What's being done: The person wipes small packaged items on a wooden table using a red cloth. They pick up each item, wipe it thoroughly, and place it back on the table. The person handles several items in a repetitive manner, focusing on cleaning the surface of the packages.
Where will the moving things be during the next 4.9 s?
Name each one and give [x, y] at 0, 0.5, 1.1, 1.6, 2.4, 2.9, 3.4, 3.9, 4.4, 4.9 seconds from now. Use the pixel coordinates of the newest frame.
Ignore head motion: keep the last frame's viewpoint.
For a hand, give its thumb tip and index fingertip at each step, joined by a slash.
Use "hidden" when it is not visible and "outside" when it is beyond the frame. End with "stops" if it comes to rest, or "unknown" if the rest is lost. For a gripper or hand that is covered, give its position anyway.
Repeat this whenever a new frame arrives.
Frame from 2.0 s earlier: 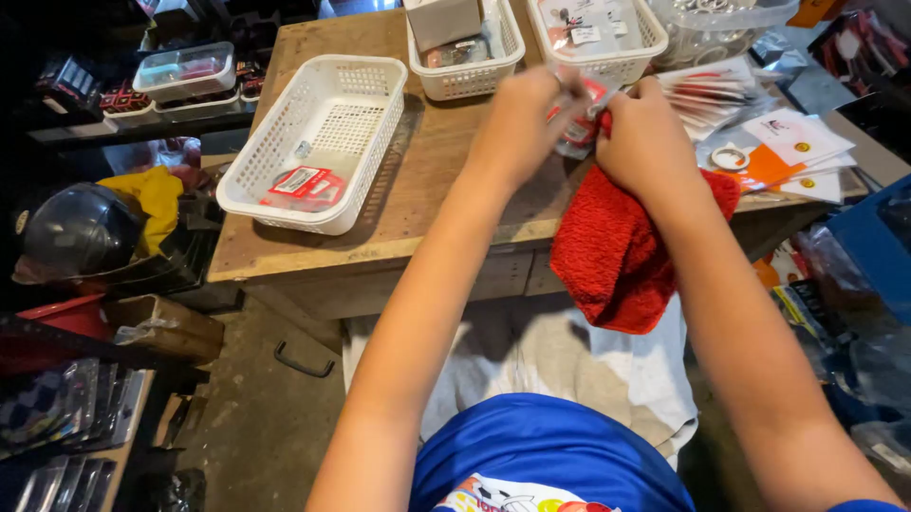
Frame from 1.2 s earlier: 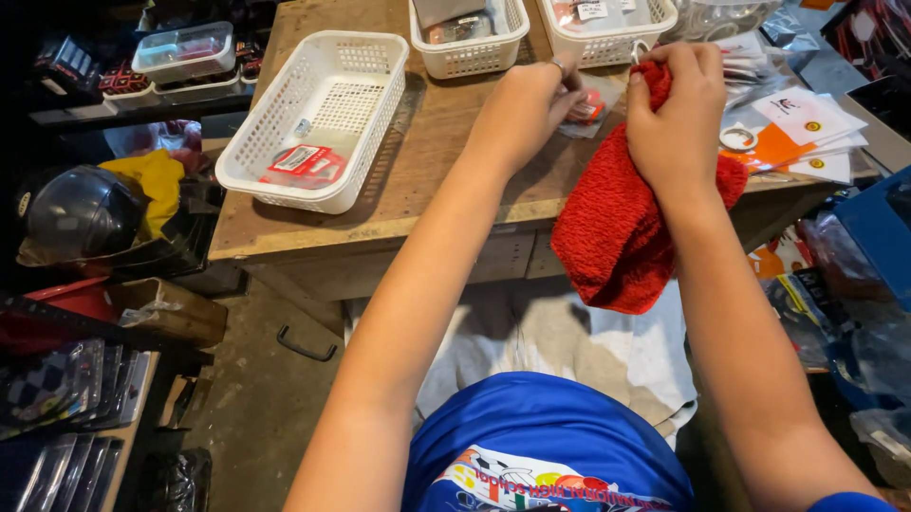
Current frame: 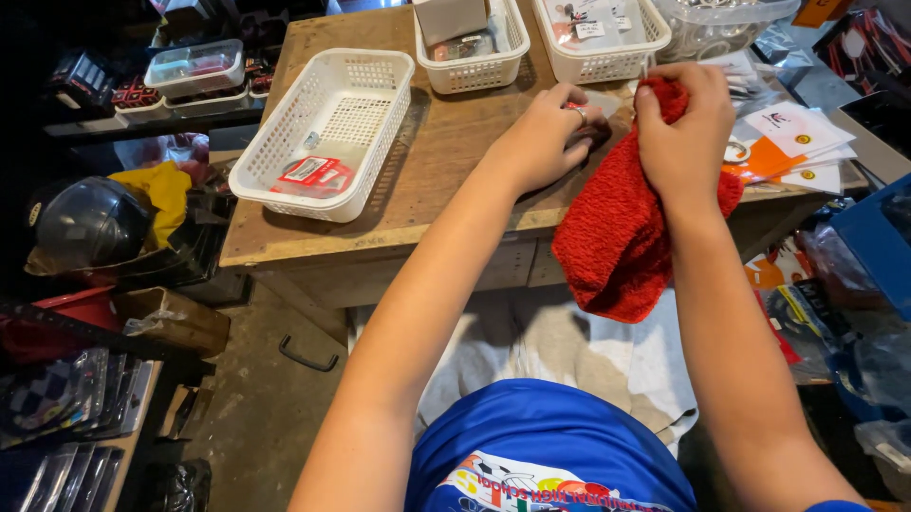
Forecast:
red cloth: [621, 228] [620, 230] [618, 234] [618, 227] [619, 226] [612, 227] [620, 228] [627, 240] [623, 264] [611, 272]
clear packet with red label: [595, 111] [588, 118] [585, 127] [570, 117] stops
small white ring: [646, 67] [612, 82] [600, 91] [590, 100] stops
red-label packet with dark ring: [315, 175] [315, 175] [315, 175] [315, 175] [306, 149] [515, 143] [525, 178] stops
clear packet with red label: hidden hidden hidden hidden hidden hidden [500, 169] [436, 152] [422, 151] [422, 151]
left hand: [585, 144]/[600, 124] [595, 142]/[596, 112] [589, 138]/[588, 120] [564, 92]/[570, 75] [301, 161]/[287, 169] [491, 142]/[496, 117] [528, 205]/[509, 125] [442, 159]/[455, 128] [505, 194]/[516, 174] [508, 194]/[524, 170]
right hand: [647, 92]/[652, 77] [620, 110]/[618, 96] [610, 116]/[607, 101] [608, 114]/[632, 83] [612, 116]/[623, 98] [618, 112]/[634, 86] [621, 112]/[635, 86] [597, 142]/[592, 103] [555, 190]/[553, 166] [552, 209]/[543, 188]

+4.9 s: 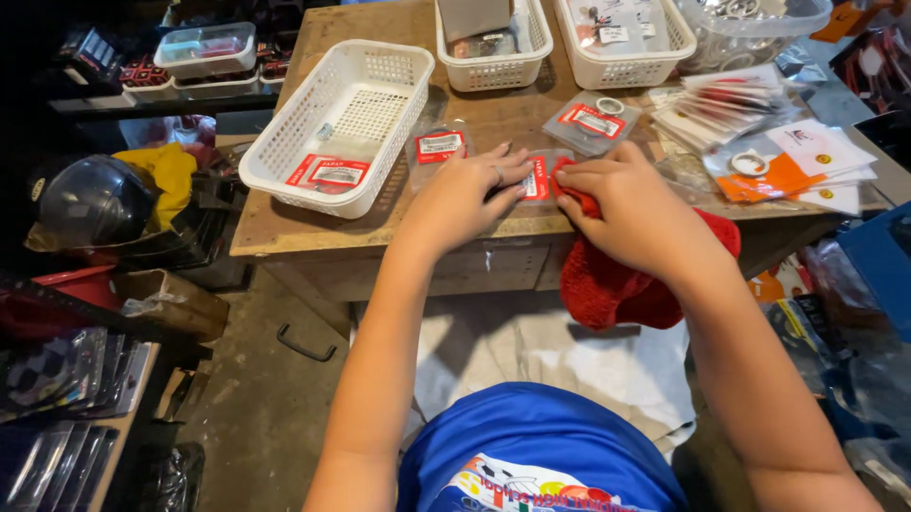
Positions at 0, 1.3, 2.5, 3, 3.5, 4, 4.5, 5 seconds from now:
red cloth: [619, 276] [611, 292] [618, 296] [611, 283] [600, 280] [612, 271] [637, 281] [584, 294]
left hand: [519, 192]/[537, 169] [518, 197]/[532, 171] [517, 189]/[528, 158] [517, 194]/[532, 160] [516, 194]/[531, 164] [516, 194]/[531, 164] [513, 198]/[534, 127] [522, 198]/[515, 116]
right hand: [563, 210]/[555, 188] [596, 231]/[558, 203] [623, 232]/[576, 206] [589, 224]/[554, 200] [574, 193]/[548, 176] [588, 183]/[560, 170] [637, 182]/[577, 124] [563, 220]/[546, 200]

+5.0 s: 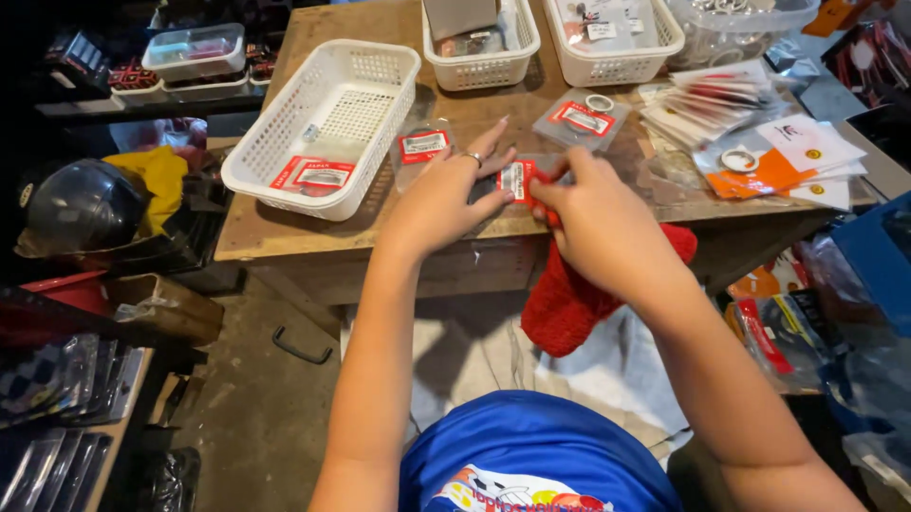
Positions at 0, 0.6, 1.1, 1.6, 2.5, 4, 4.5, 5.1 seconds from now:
red cloth: [576, 296] [581, 298] [607, 305] [609, 287] [566, 288] [573, 304] [575, 323] [572, 317]
red-label packet with dark ring: [515, 181] [520, 182] [530, 187] [505, 187] [505, 208] [530, 196] stops
left hand: [513, 200]/[506, 118] [511, 200]/[511, 125] [519, 201]/[526, 163] [497, 175]/[501, 172] [518, 214]/[521, 169] [521, 219]/[535, 169] [527, 221]/[539, 172] [521, 216]/[538, 147]
right hand: [555, 222]/[538, 202] [564, 216]/[548, 205] [613, 246]/[587, 214] [628, 206]/[610, 182] [550, 209]/[538, 192] [562, 245]/[553, 197] [562, 234]/[551, 209] [557, 225]/[545, 202]

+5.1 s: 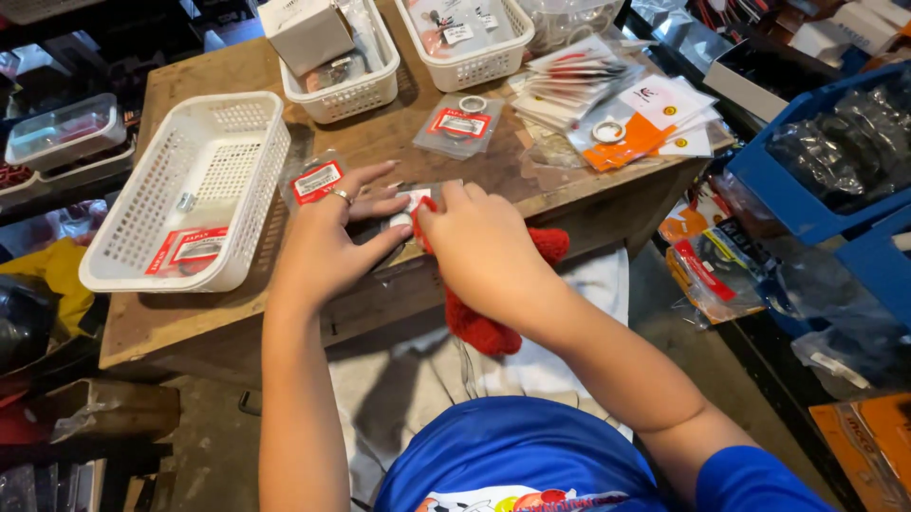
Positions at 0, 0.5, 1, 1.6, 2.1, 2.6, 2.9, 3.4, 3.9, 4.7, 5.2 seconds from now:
red cloth: [481, 319] [475, 293] [466, 294] [468, 298] [473, 296] [497, 304] [483, 291] [487, 283] [490, 279] [467, 277] [513, 292]
red-label packet with dark ring: [407, 213] [397, 213] [389, 204] [399, 215] stops
left hand: [402, 237]/[398, 167] [398, 238]/[398, 173] [395, 227]/[396, 174] [398, 227]/[397, 178] [392, 232]/[396, 181] [391, 235]/[395, 183] [390, 234]/[392, 183] [394, 237]/[395, 185] [393, 234]/[394, 181] [384, 236]/[384, 188] [392, 240]/[388, 184]
right hand: [442, 235]/[426, 216] [441, 206]/[427, 197] [432, 209]/[419, 197] [443, 230]/[422, 206] [440, 210]/[429, 197] [452, 215]/[441, 212] [461, 220]/[453, 209] [460, 202]/[446, 188] [453, 198]/[448, 187] [426, 175]/[410, 157] [465, 206]/[460, 192]

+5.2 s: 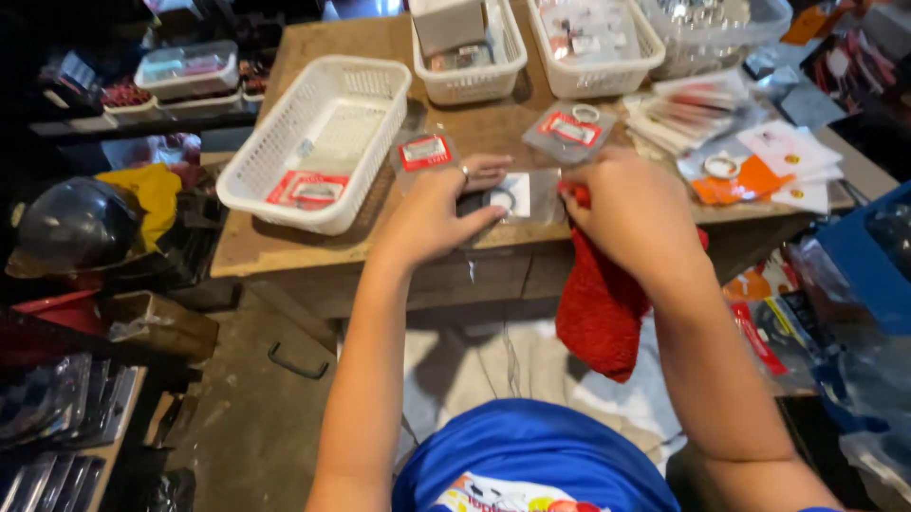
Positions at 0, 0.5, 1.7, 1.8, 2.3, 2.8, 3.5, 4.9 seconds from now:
red cloth: [602, 296] [581, 286] [583, 288] [580, 273] [578, 290] [586, 303] [578, 291] [587, 274]
left hand: [501, 218]/[510, 165] [501, 212]/[497, 118] [498, 214]/[501, 131] [498, 213]/[501, 131] [499, 215]/[505, 133] [487, 191]/[493, 126] [496, 212]/[444, 90] [456, 177]/[471, 117]
right hand: [575, 202]/[571, 188] [549, 221]/[527, 202] [569, 206]/[545, 199] [559, 183]/[541, 177] [565, 210]/[542, 196] [589, 249]/[568, 226] [563, 224]/[533, 199] [569, 204]/[528, 174]

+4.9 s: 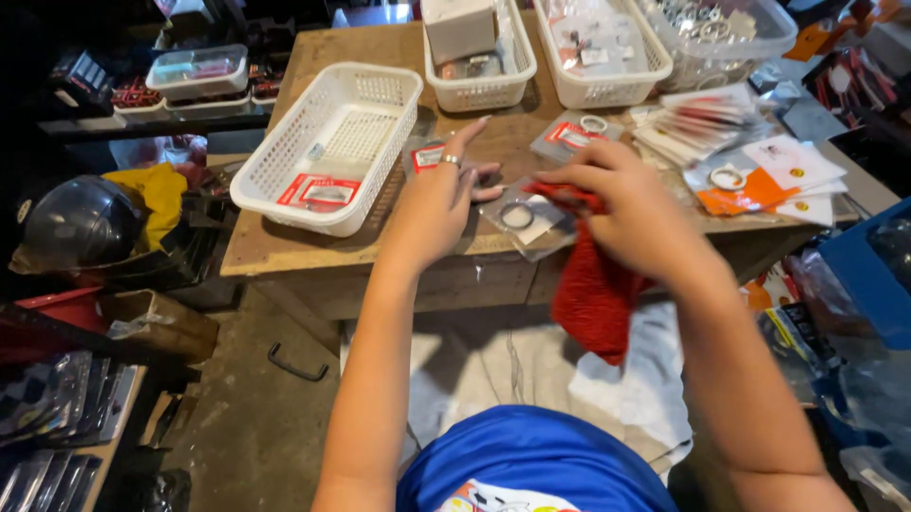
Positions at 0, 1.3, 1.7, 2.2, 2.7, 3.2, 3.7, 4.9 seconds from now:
red cloth: [598, 282] [578, 237] [641, 249] [644, 276] [581, 280] [636, 268] [622, 266] [620, 246]
small white ring: [592, 124] [592, 124] [592, 124] [592, 124] [592, 124] hidden hidden [622, 103]
red-label packet with dark ring: [525, 218] [559, 195] [559, 199] [503, 162] [501, 165] [576, 142] [569, 127] [593, 136]
left hand: [471, 182]/[487, 123] [524, 236]/[546, 162] [527, 273]/[549, 206] [479, 156]/[486, 148] [493, 165]/[493, 146] [554, 137]/[578, 72] [553, 111]/[547, 87] [568, 139]/[582, 127]
right hand: [581, 211]/[542, 181] [647, 122]/[637, 103] [712, 138]/[698, 112] [739, 179]/[699, 124] [541, 192]/[538, 183] [618, 150]/[600, 112] [608, 140]/[620, 127] [624, 123]/[629, 116]

